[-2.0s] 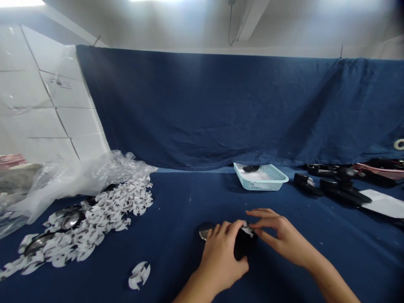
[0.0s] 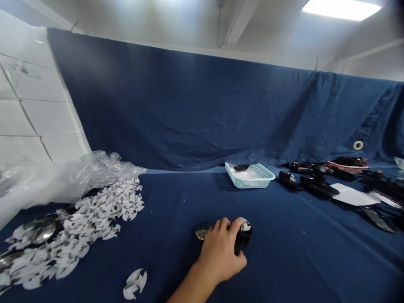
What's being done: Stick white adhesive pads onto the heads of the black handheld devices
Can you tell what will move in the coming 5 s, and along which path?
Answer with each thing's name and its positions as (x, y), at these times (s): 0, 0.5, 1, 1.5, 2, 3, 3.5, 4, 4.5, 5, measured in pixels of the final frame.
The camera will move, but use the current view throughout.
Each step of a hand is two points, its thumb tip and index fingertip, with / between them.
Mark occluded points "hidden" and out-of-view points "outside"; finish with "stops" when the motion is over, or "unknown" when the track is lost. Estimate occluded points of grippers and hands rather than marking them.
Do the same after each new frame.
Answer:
left hand: (239, 256)/(244, 224) (240, 256)/(244, 224) (241, 258)/(243, 224) (240, 256)/(244, 223) (240, 255)/(244, 222) (242, 257)/(243, 221) (244, 257)/(247, 223) (246, 262)/(247, 225) (244, 261)/(243, 220) (242, 258)/(239, 215)

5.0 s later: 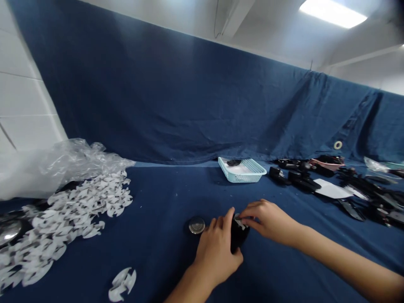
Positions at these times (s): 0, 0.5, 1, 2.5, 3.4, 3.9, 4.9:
round metal mesh cap: (196, 226) (196, 226) (196, 226) (196, 226) (246, 206) (253, 213) (271, 240)
left hand: (236, 251)/(234, 209) (235, 250)/(233, 210) (236, 252)/(233, 210) (236, 251)/(228, 216) (237, 250)/(239, 222) (238, 251)/(238, 215) (237, 252)/(237, 216)
right hand: (245, 220)/(239, 223) (243, 217)/(241, 223) (246, 220)/(241, 227) (218, 206)/(214, 201) (248, 218)/(237, 200) (255, 225)/(242, 206) (278, 258)/(247, 230)

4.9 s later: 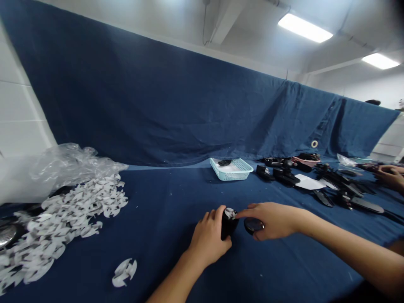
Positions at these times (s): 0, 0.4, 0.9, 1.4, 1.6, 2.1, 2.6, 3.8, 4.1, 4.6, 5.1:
round metal mesh cap: (254, 225) (251, 222) (235, 211) (234, 214) (234, 213) (234, 212) (235, 213) (235, 214) (235, 214) (237, 217) (234, 215)
left hand: (226, 238)/(226, 208) (226, 238)/(226, 208) (225, 240)/(221, 204) (225, 240)/(228, 207) (225, 240)/(230, 209) (225, 239)/(232, 211) (226, 239)/(234, 212) (227, 241)/(235, 211) (227, 241)/(234, 210) (228, 244)/(234, 210) (229, 243)/(232, 205)
right hand: (258, 238)/(234, 219) (256, 234)/(235, 219) (240, 223)/(225, 205) (239, 227)/(223, 199) (238, 227)/(224, 199) (230, 220)/(227, 197) (232, 223)/(229, 199) (230, 220)/(231, 198) (230, 220)/(230, 199) (231, 221)/(236, 200) (232, 221)/(234, 202)

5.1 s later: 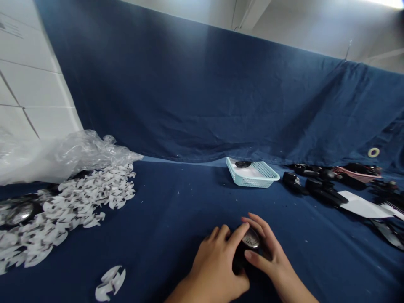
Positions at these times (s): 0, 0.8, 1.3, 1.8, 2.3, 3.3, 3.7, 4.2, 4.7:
black handheld device: (241, 257) (244, 257) (244, 257) (246, 259) (245, 262) (249, 267) (252, 272) (251, 270) (247, 263)
round metal mesh cap: (251, 238) (251, 237) (250, 238) (252, 240) (252, 243) (261, 247) (266, 253) (268, 254) (264, 250)
left hand: (238, 275)/(249, 224) (241, 277)/(242, 221) (241, 276)/(242, 221) (240, 277)/(243, 223) (241, 281)/(244, 225) (248, 280)/(252, 233) (250, 286)/(259, 237) (259, 300)/(243, 247) (253, 286)/(239, 250)
right hand: (246, 247)/(251, 218) (252, 243)/(251, 215) (250, 246)/(242, 222) (254, 251)/(246, 227) (253, 259)/(244, 231) (263, 270)/(251, 232) (263, 284)/(250, 235) (262, 281)/(251, 244) (253, 268)/(248, 237)

